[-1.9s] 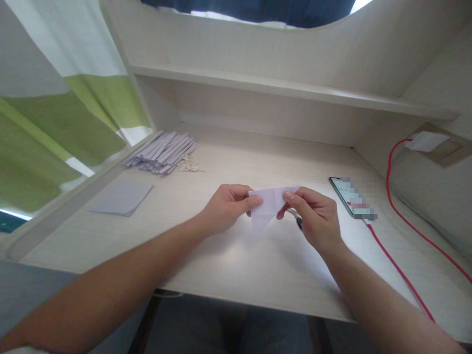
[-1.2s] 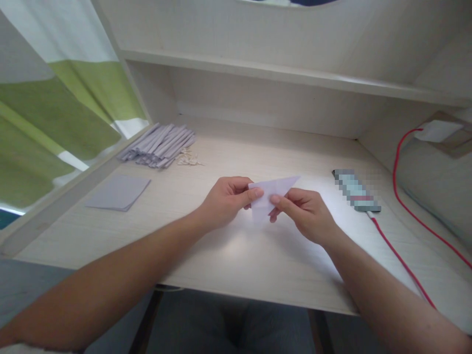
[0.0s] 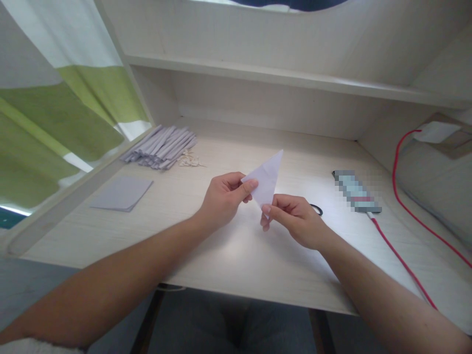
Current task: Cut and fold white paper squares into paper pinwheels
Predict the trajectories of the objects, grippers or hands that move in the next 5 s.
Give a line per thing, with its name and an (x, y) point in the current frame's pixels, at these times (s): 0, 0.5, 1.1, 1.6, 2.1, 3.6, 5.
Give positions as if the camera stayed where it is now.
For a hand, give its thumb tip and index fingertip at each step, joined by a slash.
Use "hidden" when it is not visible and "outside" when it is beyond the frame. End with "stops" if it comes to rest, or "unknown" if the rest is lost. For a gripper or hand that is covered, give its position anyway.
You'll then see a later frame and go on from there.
creased white paper square: (265, 180) (264, 181) (271, 192) (277, 201) (270, 188) (265, 196) (264, 204)
left hand: (259, 181)/(249, 198) (259, 182)/(249, 198) (265, 192)/(257, 203) (259, 192)/(264, 193) (256, 191)/(264, 190) (267, 190)/(260, 201) (268, 195)/(262, 205)
right hand: (263, 208)/(264, 224) (268, 202)/(266, 215) (274, 196)/(276, 192) (280, 194)/(276, 193) (278, 188)/(274, 189) (279, 192)/(275, 193) (274, 199)/(273, 204)

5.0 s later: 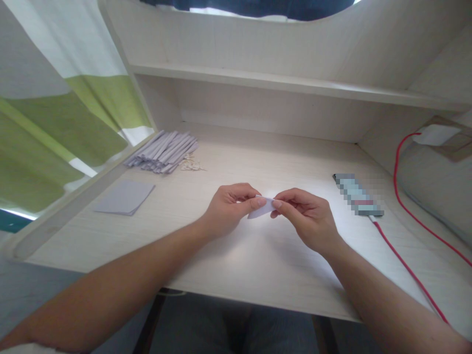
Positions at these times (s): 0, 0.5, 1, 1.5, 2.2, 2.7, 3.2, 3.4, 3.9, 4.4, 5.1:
creased white paper square: (264, 207) (270, 201) (274, 199) (276, 204) (277, 210) (273, 215) (274, 205) (271, 200) (268, 197) (272, 193) (270, 200)
left hand: (268, 199)/(262, 209) (267, 203)/(264, 213) (268, 202)/(261, 215) (265, 206)/(260, 217) (265, 205)/(262, 215) (265, 203)/(264, 209) (260, 197)/(255, 205) (257, 193)/(251, 203) (254, 200)/(262, 193) (256, 196)/(260, 195) (266, 193)/(263, 207)
right hand: (273, 203)/(273, 207) (278, 196)/(277, 202) (280, 193)/(278, 198) (277, 195)/(277, 200) (273, 198)/(274, 205) (270, 201)/(270, 207) (277, 194)/(276, 203) (274, 196)/(274, 205) (274, 192)/(269, 204) (284, 185)/(268, 200) (275, 194)/(271, 196)

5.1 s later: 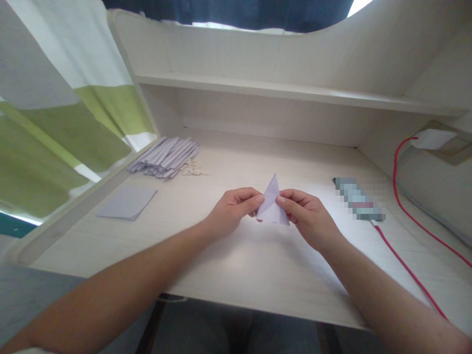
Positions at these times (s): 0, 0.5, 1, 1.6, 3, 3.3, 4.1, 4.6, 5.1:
creased white paper square: (271, 205) (273, 205) (272, 218) (266, 205) (264, 204) (260, 202) (262, 204) (260, 200) (255, 193)
left hand: (267, 198)/(265, 211) (268, 197)/(261, 214) (262, 209)/(270, 198) (261, 206)/(258, 188) (264, 203)/(261, 208) (258, 199)/(255, 203) (259, 203)/(258, 206) (261, 198)/(258, 201) (256, 188)/(252, 190)
right hand: (276, 198)/(272, 200) (278, 199)/(274, 202) (269, 207)/(266, 206) (272, 205)/(272, 201) (266, 208)/(267, 201) (268, 221)/(267, 204) (273, 198)/(271, 203) (276, 195)/(272, 203) (316, 228)/(318, 229)

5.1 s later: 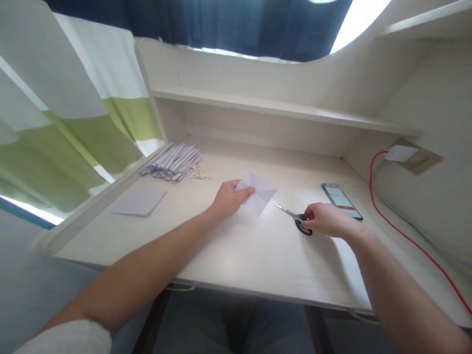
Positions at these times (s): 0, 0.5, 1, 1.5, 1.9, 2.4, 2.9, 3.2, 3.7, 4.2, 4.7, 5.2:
creased white paper square: (256, 193) (273, 134) (287, 122) (267, 106) (244, 85) (241, 82) (250, 85) (250, 85) (251, 85) (252, 84) (251, 82) (249, 87)
black-handled scissors: (297, 217) (301, 222) (306, 228) (277, 202) (276, 163) (262, 161) (266, 163) stops
left hand: (257, 188)/(253, 191) (274, 128)/(269, 138) (290, 115)/(285, 122) (268, 98)/(263, 110) (243, 78)/(240, 96) (237, 76)/(234, 97) (249, 82)/(243, 99) (248, 80)/(244, 98) (249, 80)/(243, 101) (250, 78)/(244, 99) (249, 77)/(243, 99) (245, 79)/(244, 95)
right hand: (306, 224)/(309, 225) (314, 235)/(311, 232) (316, 241)/(316, 239) (273, 219)/(277, 220) (262, 187)/(266, 183) (247, 179)/(255, 182) (251, 184)/(263, 184) (253, 186)/(263, 185) (252, 184)/(263, 185) (253, 186)/(265, 186) (252, 183)/(266, 185) (250, 184)/(266, 189)

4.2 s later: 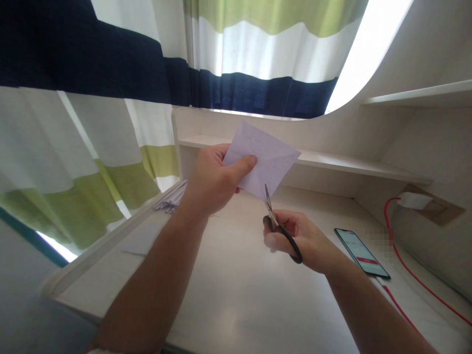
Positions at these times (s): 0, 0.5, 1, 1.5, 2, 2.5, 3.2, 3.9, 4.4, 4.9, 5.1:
creased white paper square: (260, 160) (260, 160) (258, 162) (254, 162) (254, 168) (260, 171) (258, 170) (264, 174) (264, 173) (264, 172) (254, 167)
black-handled scissors: (274, 218) (274, 218) (272, 219) (271, 219) (272, 220) (273, 219) (275, 218) (277, 216) (277, 214) (279, 215) (283, 214)
left hand: (258, 158)/(254, 169) (258, 158)/(253, 169) (255, 159)/(253, 166) (252, 158)/(252, 161) (248, 161)/(249, 168) (253, 166)/(253, 173) (252, 164)/(252, 170) (257, 170)/(259, 175) (258, 168)/(259, 174) (258, 168)/(259, 173) (250, 164)/(251, 170)
right hand: (260, 243)/(272, 241) (259, 241)/(273, 240) (258, 240)/(273, 245) (259, 239)/(276, 246) (259, 242)/(276, 247) (260, 239)/(275, 244) (259, 234)/(279, 245) (262, 232)/(280, 243) (260, 231)/(281, 243) (261, 233)/(279, 242) (272, 233)/(287, 239)

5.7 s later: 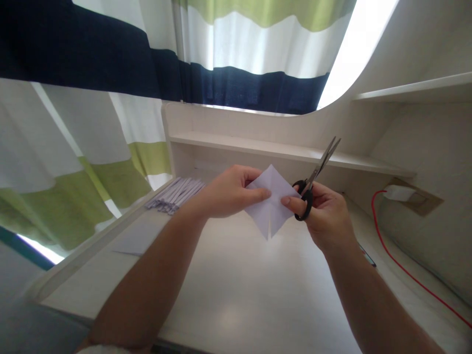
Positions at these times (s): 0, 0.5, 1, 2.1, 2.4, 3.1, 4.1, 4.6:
creased white paper square: (271, 200) (290, 180) (282, 178) (254, 156) (258, 158) stops
black-handled scissors: (310, 183) (337, 183) (317, 181) (280, 207) stops
left hand: (271, 194)/(273, 195) (289, 190)/(283, 193) (278, 181)/(274, 185) (248, 160)/(250, 161) (252, 164)/(254, 164) stops
right hand: (280, 197)/(290, 195) (301, 181)/(313, 185) (286, 189)/(289, 186) (271, 227)/(274, 231) stops

